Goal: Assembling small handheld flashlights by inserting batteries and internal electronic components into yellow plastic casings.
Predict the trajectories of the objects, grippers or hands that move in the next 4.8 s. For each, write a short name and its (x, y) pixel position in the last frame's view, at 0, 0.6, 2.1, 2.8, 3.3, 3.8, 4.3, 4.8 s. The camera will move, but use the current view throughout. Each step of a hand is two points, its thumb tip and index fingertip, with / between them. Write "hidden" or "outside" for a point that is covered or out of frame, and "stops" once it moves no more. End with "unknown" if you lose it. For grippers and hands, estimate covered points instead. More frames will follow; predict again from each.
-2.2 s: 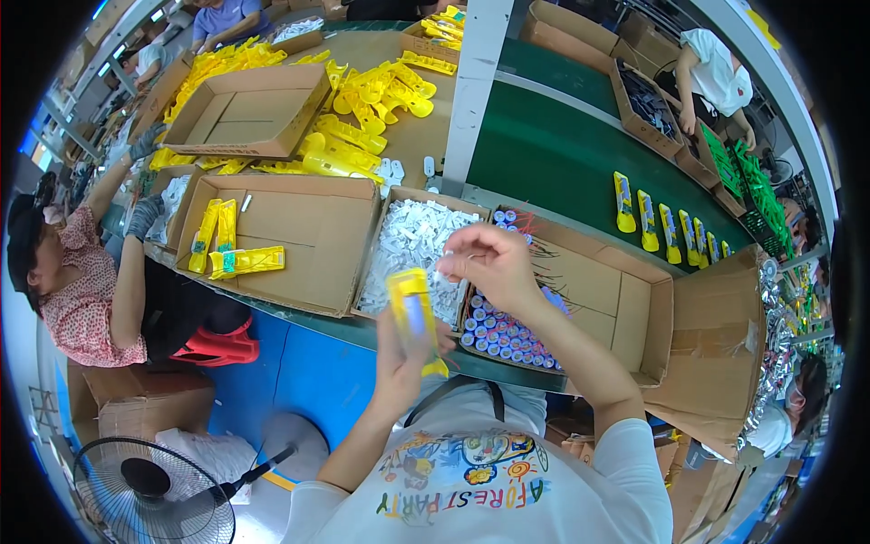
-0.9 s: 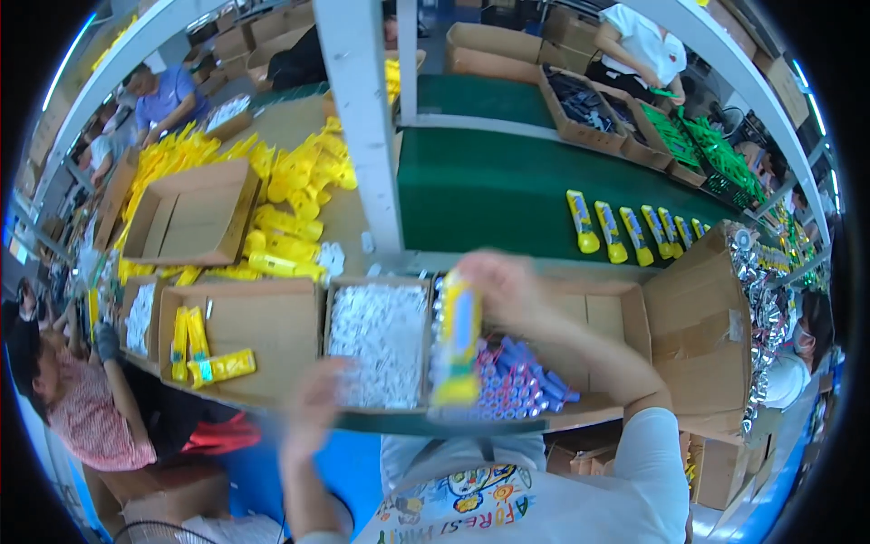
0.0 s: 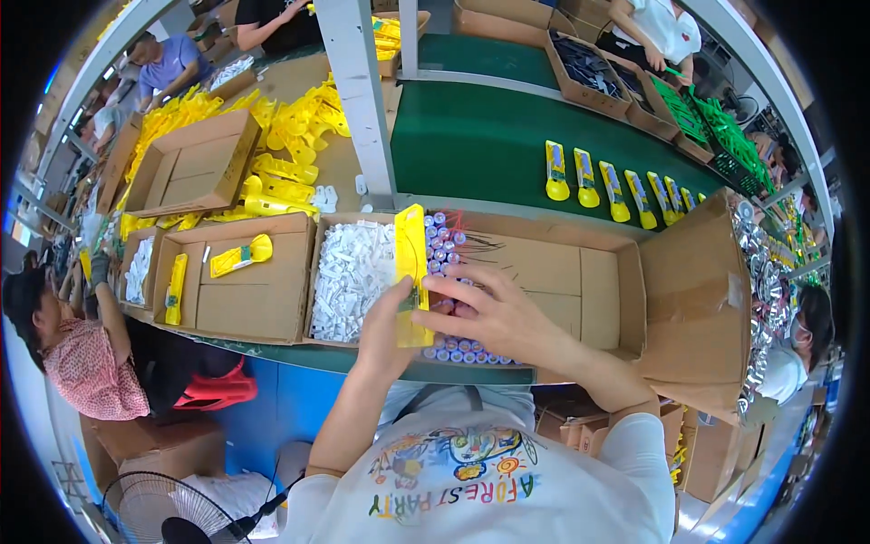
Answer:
yellow flashlight casing: (412, 276) (418, 288) (393, 320) (336, 341) (356, 332) (502, 165) (546, 166) (546, 166)
yellow flashlight casing: (241, 256) (241, 256) (241, 256) (241, 256) (241, 256) (241, 256) (240, 255) (369, 311)
purple cylindrical battery: hidden hidden (398, 296) (345, 321) (370, 320) (517, 145) hidden hidden
small white plastic part: hidden hidden hidden (360, 271) (362, 290) hidden hidden hidden
left hand: (402, 278)/(425, 273) (440, 327)/(424, 282) (408, 339)/(406, 299) (343, 344)/(351, 316) (377, 337)/(372, 316) (286, 286)/(284, 274) (257, 260)/(237, 256) (393, 336)/(382, 291)
right hand: (456, 322)/(427, 316) (431, 307)/(446, 295) (425, 332)/(401, 321) (368, 276)/(368, 269) (364, 296)/(366, 261) (518, 129)/(509, 124) (501, 184)/(493, 176) (408, 316)/(401, 311)

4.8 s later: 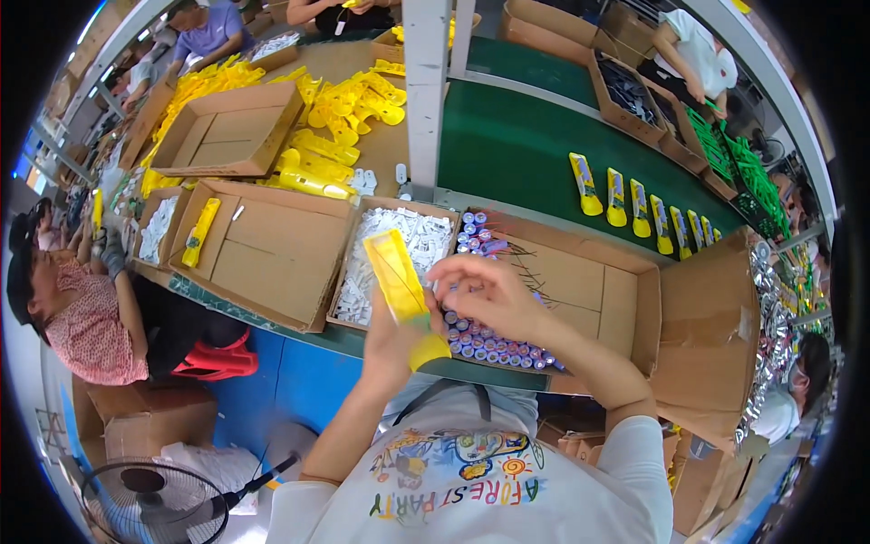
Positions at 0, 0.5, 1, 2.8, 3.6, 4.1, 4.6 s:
yellow flashlight casing: (404, 296) (424, 290) (451, 310) (380, 326) (394, 313) (595, 191) (595, 188)
yellow flashlight casing: (200, 231) (200, 231) (200, 231) (200, 231) (200, 231) (200, 236) (320, 250)
yellow flashlight casing: hidden hidden hidden hidden hidden (197, 224) (336, 244)
purple cylindrical battery: hidden hidden (505, 248) (395, 310) (411, 303) hidden hidden
left hand: (423, 325)/(415, 279) (423, 312)/(422, 281) (455, 332)/(456, 300) (400, 328)/(403, 311) (420, 331)/(422, 302) (178, 256)/(174, 245) (315, 286)/(301, 246)
right hand: (443, 306)/(436, 300) (439, 333)/(445, 327) (503, 262)/(496, 240) (392, 275)/(384, 269) (416, 260)/(420, 249) (592, 159)/(586, 152) (544, 260)/(533, 245)

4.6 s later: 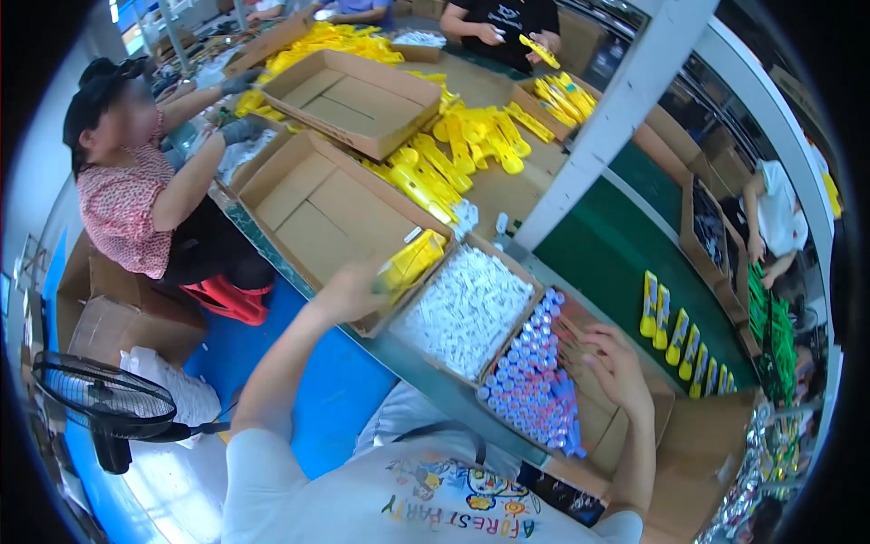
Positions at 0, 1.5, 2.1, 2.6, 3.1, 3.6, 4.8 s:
yellow flashlight casing: (408, 261) (496, 366) (511, 384) (497, 367) (501, 369) (491, 374) (452, 371)
yellow flashlight casing: (420, 261) (409, 275) stops
purple cylindrical battery: hidden hidden (571, 379) (556, 354) (540, 345) (546, 355) (458, 359)
left hand: (383, 289)/(386, 246) (493, 389)/(506, 364) (508, 403)/(519, 380) (498, 396)/(507, 367) (493, 378)/(507, 361) (496, 395)/(503, 371) (451, 389)/(462, 353)
right hand: (592, 357)/(589, 340) (525, 395)/(530, 393) (561, 389)/(564, 370) (541, 364)/(548, 355) (504, 390)/(515, 389) (533, 370)/(539, 364) (483, 333)/(474, 327)

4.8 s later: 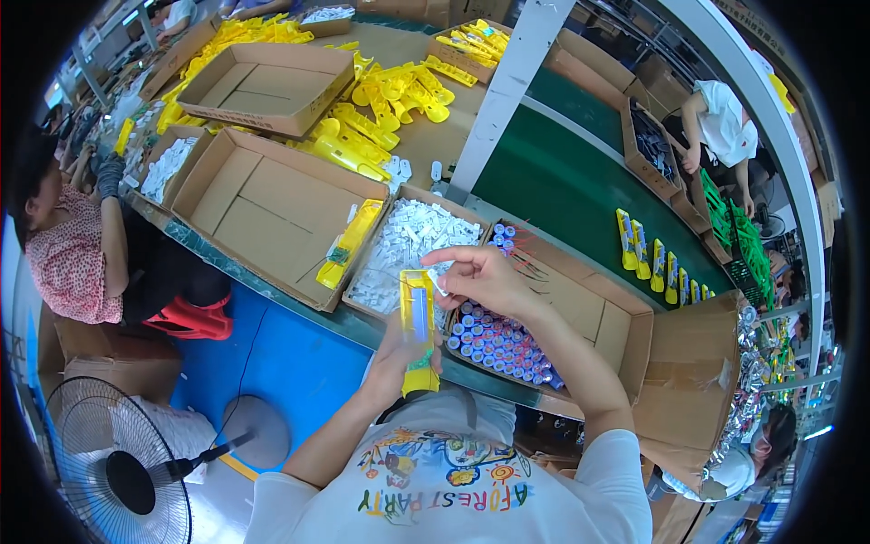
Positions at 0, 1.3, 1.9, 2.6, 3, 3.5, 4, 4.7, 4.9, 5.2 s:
yellow flashlight casing: (419, 329) (487, 324) (621, 233) stops
yellow flashlight casing: (349, 243) (349, 243) (355, 245) (443, 309) (457, 309) (464, 319) (469, 328) (386, 316) (394, 318) (399, 311)
purple cylindrical battery: (420, 314) (494, 309) hidden hidden hidden hidden hidden hidden hidden hidden
purple cylindrical battery: hidden hidden (550, 321) (550, 321) (550, 321) (541, 323) (481, 317) (384, 299) (391, 301) (397, 293)
left hand: (421, 347)/(423, 308) (451, 323)/(460, 302) (365, 247)/(364, 230) (450, 322)/(458, 293) (462, 342)/(461, 297) (465, 342)/(472, 304) (467, 351)/(469, 298) (395, 331)/(386, 290) (390, 329)/(395, 294) (384, 312)/(402, 292)
right hand: (440, 281)/(429, 277) (514, 259)/(510, 252) (528, 240)/(521, 224) (471, 345)/(467, 335) (481, 333)/(483, 329) (544, 327)/(545, 319) (475, 321)/(488, 318) (437, 265)/(435, 264) stops

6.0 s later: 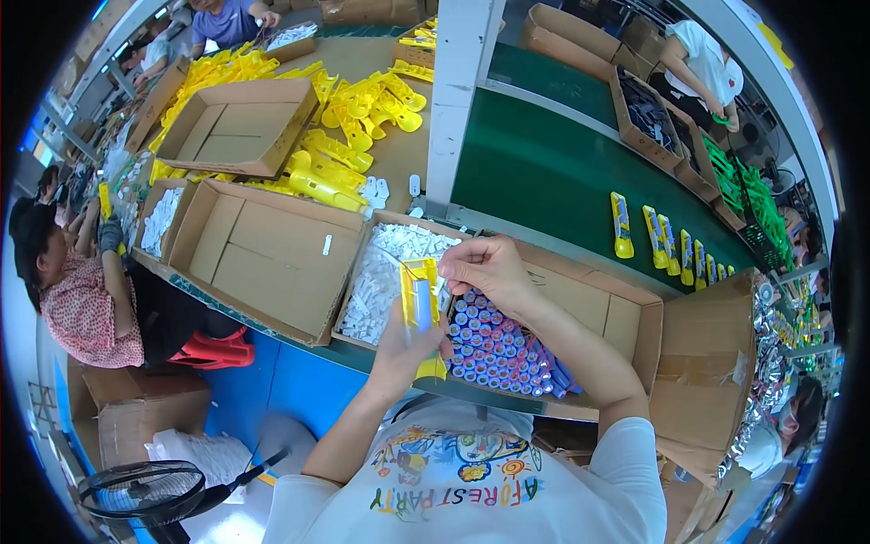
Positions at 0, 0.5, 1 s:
yellow flashlight casing: (424, 316) (435, 325) (462, 342)
purple cylindrical battery: (423, 305) (438, 312) (467, 321)
small white plastic part: (440, 282) (435, 277) (464, 284)
left hand: (439, 331)/(427, 300) (445, 328)/(440, 308) (468, 340)/(474, 320)
right hand: (442, 263)/(438, 261) (440, 280)/(470, 283) (466, 283)/(479, 279)

